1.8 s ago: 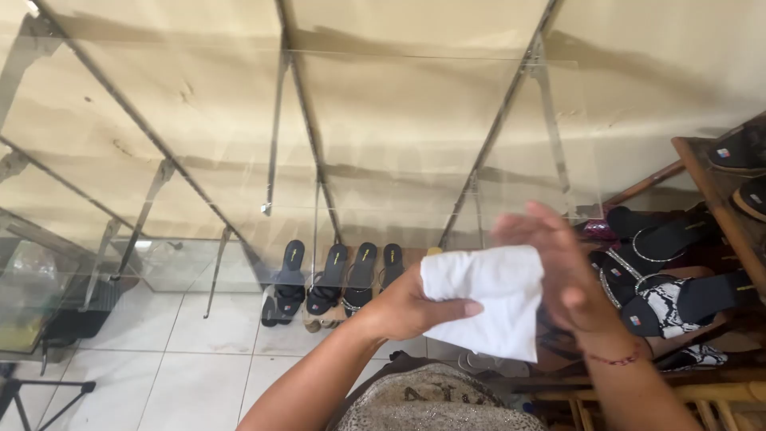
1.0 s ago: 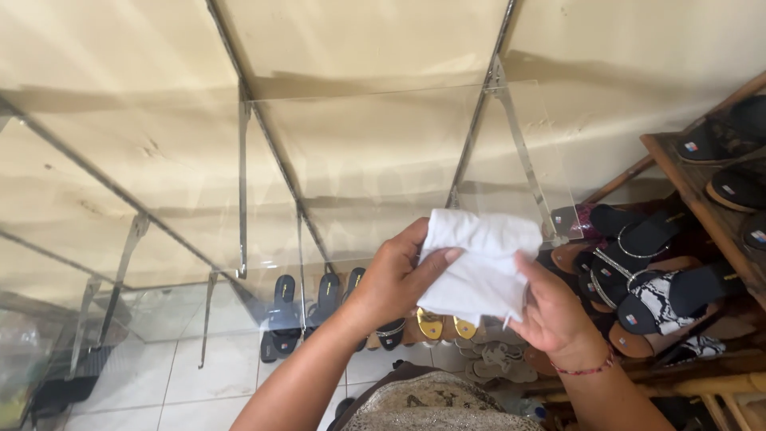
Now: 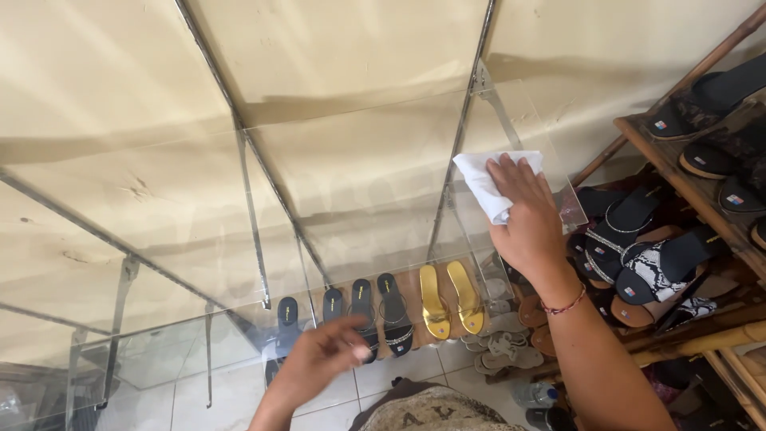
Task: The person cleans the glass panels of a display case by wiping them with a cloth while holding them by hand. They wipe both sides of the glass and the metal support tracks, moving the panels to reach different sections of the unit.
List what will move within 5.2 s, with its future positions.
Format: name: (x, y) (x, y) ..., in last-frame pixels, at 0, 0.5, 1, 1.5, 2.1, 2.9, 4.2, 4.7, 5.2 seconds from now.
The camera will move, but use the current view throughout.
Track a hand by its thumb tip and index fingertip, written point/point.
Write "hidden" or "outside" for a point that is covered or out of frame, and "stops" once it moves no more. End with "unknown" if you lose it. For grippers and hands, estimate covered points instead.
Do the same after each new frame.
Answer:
white cloth: (496, 182) (472, 200) (491, 191) (481, 180) (505, 197) (556, 217) (459, 234) (501, 135) (427, 130)
left hand: (365, 352)/(366, 323) (283, 292)/(302, 271) (290, 295)/(307, 283) (272, 288)/(298, 276) (284, 294)/(281, 274) (285, 302)/(280, 279) (286, 285)/(283, 263) (285, 277)/(284, 258) (277, 284)/(277, 266)
right hand: (492, 205)/(492, 163) (467, 221)/(466, 183) (496, 216)/(487, 179) (480, 197)/(471, 171) (489, 225)/(488, 197) (557, 247)/(536, 223) (451, 255)/(441, 230) (493, 155)/(488, 125) (423, 157)/(412, 132)

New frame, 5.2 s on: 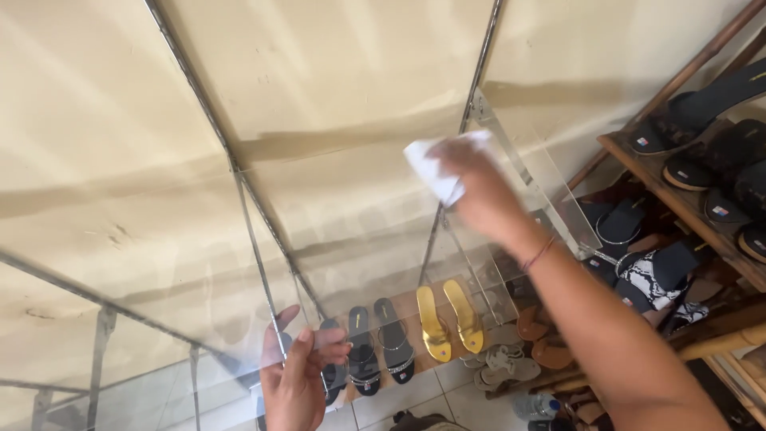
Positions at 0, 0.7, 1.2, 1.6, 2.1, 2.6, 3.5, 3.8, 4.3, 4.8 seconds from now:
white cloth: (445, 163) (540, 228) (440, 147) (429, 147) (404, 257) (471, 244) (514, 156) (575, 239) (517, 125) (533, 249)
left hand: (303, 332)/(299, 310) (297, 333)/(292, 311) (305, 325)/(303, 302) (304, 322)/(302, 302) (300, 324)/(297, 302) (299, 322)/(296, 299) (300, 321)/(295, 296) (304, 321)/(296, 295) (309, 324)/(302, 297) (311, 316)/(304, 290)
right hand: (443, 189)/(431, 165) (557, 259)/(522, 215) (442, 164)/(425, 146) (433, 166)/(421, 148) (399, 288)/(383, 252) (471, 267)/(460, 238) (518, 184)/(494, 160) (582, 270)/(558, 241) (522, 145)/(504, 121) (546, 269)/(515, 259)

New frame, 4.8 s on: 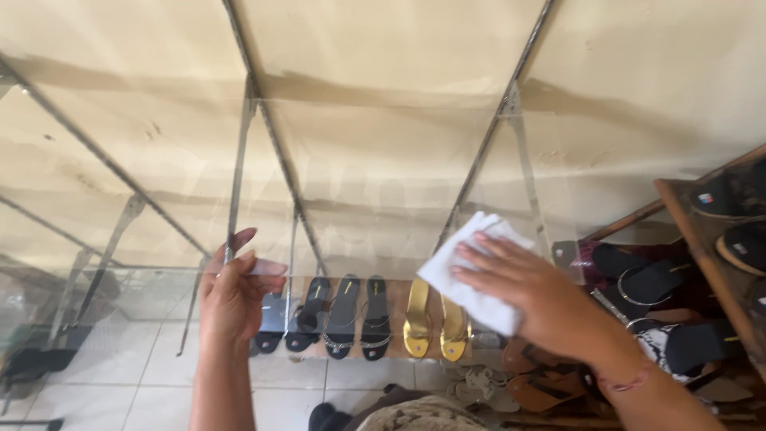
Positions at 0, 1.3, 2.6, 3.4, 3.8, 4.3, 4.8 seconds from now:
white cloth: (479, 271) (249, 237) (240, 184) (378, 238) (248, 171) (262, 209) (489, 185)
left hand: (246, 257)/(253, 232) (231, 256)/(270, 268) (213, 256)/(268, 248) (240, 277)/(270, 248) (231, 276)/(261, 251) stops
right hand: (488, 296)/(452, 272) (248, 273)/(225, 233) (242, 219)/(214, 180) (368, 253)/(360, 225) (255, 197)/(224, 161) (260, 248)/(230, 210) (480, 199)/(476, 160)

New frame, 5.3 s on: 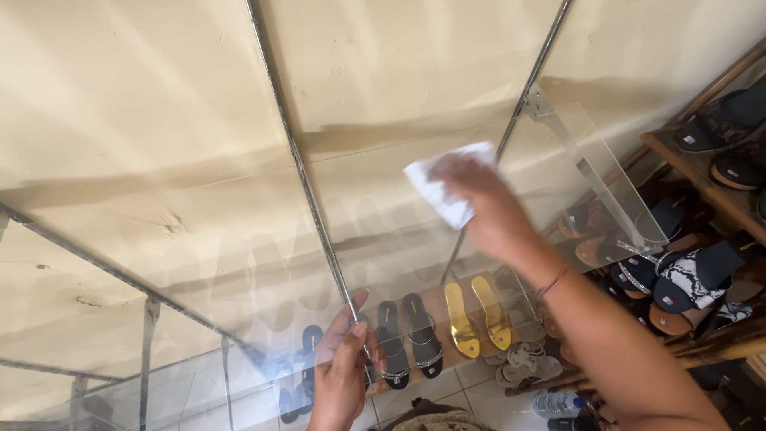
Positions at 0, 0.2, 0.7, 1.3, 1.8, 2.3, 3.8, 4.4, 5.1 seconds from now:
white cloth: (449, 182) (524, 149) (583, 202) (546, 142) (368, 170) (404, 304) (487, 226) (607, 193) (584, 135)
left hand: (361, 326)/(364, 297) (356, 330)/(361, 300) (347, 331)/(351, 300) (349, 325)/(354, 297) (363, 322)/(368, 293) (340, 320)/(365, 295) (353, 324)/(358, 298) (343, 323)/(352, 300) (348, 329)/(356, 302)
right hand: (447, 205)/(433, 182) (523, 164)/(509, 143) (578, 236)/(565, 194) (540, 157)/(529, 130) (377, 201)/(349, 174) (412, 338)/(381, 310) (483, 251)/(473, 228) (595, 209)/(590, 176) (582, 157)/(568, 129)

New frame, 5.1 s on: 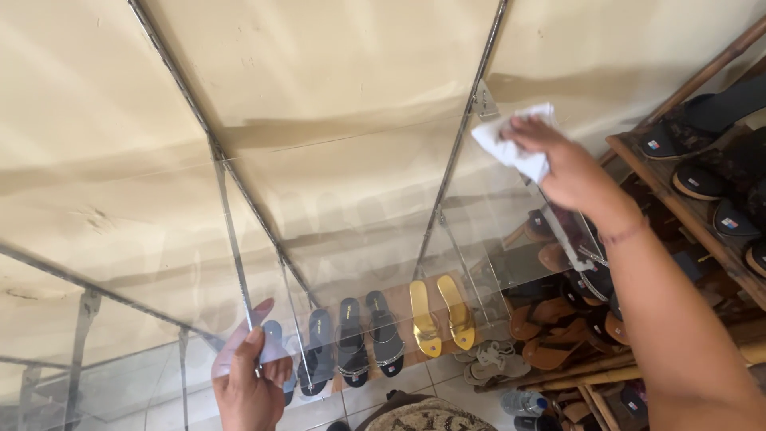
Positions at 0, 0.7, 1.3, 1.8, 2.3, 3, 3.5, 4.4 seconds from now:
white cloth: (516, 140) (517, 205) (315, 182) (378, 207) (517, 199) (508, 208) (352, 207) (246, 255)
left hand: (254, 334)/(271, 306) (243, 334)/(263, 303) (248, 324)/(265, 299) (248, 319)/(267, 292) (246, 319)/(265, 293) (252, 315)/(269, 289) (261, 323)/(276, 295) (200, 345)/(290, 298)
right hand: (513, 162)/(500, 133) (523, 232)/(495, 202) (323, 213)/(299, 189) (379, 242)/(369, 208) (496, 215)/(491, 186) (497, 223)/(489, 195) (361, 246)/(331, 213) (275, 290)/(224, 273)

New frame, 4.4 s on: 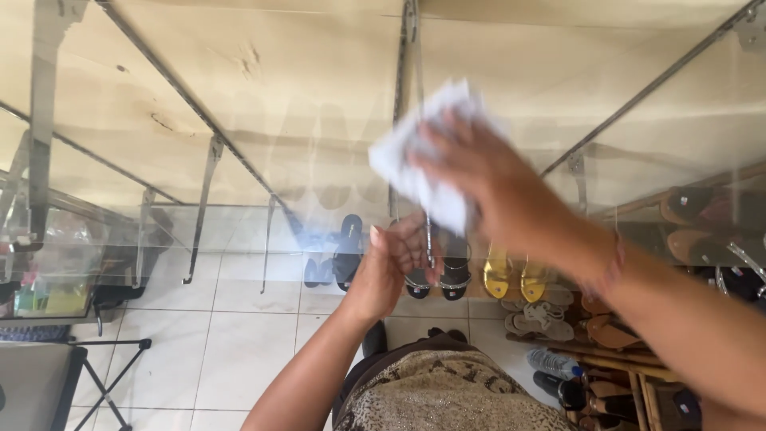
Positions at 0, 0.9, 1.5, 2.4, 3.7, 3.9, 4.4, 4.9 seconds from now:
white cloth: (433, 153) (412, 168) (490, 51) (624, 183) (723, 92) (707, 131) outside outside
left hand: (371, 229)/(445, 214) (392, 225)/(426, 229) (403, 233)/(420, 208) (406, 233)/(418, 206) (363, 238)/(381, 216) (357, 240)/(373, 221) (329, 239)/(341, 229) (338, 219)/(352, 214)
right hand: (444, 200)/(411, 165) (427, 209)/(389, 169) (489, 79)/(476, 47) (604, 206)/(610, 164) (694, 127)/(696, 74) (674, 165)/(673, 130) outside outside

